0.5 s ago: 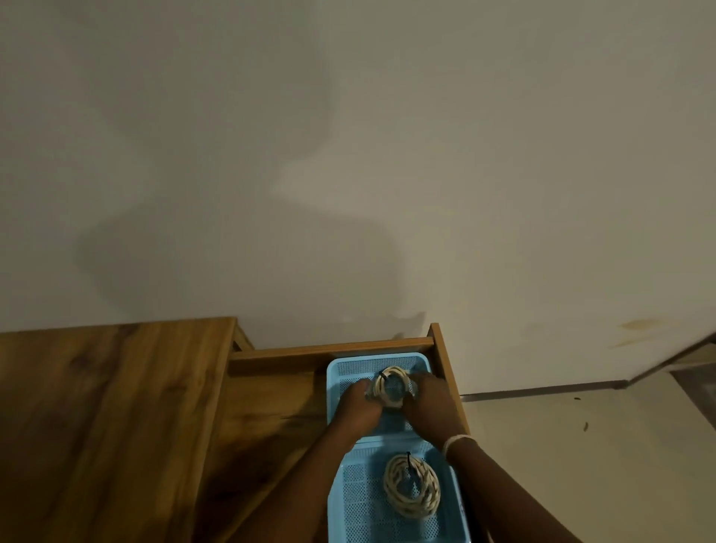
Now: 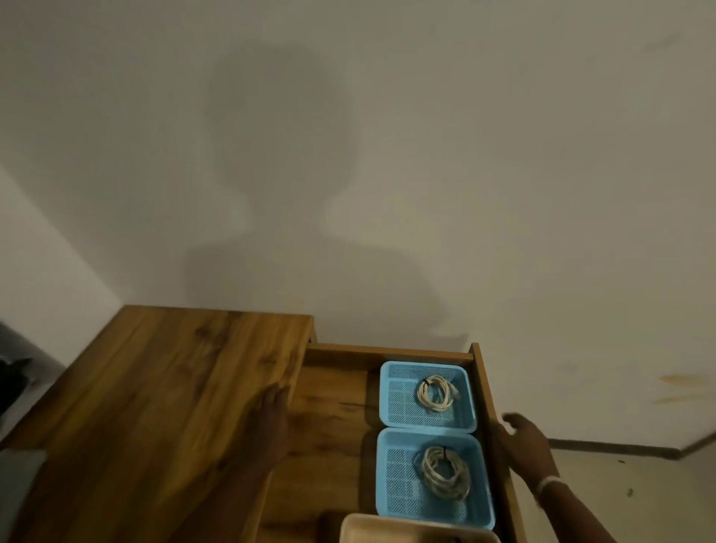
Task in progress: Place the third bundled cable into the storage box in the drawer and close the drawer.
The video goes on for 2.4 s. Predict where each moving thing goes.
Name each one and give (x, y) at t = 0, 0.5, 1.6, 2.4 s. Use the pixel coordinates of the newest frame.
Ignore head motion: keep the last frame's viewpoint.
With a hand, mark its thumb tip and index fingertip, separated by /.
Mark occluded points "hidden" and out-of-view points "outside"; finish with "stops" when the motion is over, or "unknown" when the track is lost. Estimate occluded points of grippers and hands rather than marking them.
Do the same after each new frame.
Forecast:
wooden drawer: (386, 453) (391, 513) (315, 511) hidden
left hand: (289, 415)/(286, 385) (227, 526)/(223, 483) (232, 529)/(226, 476) (231, 530)/(227, 479)
right hand: (489, 421)/(501, 421) outside outside outside

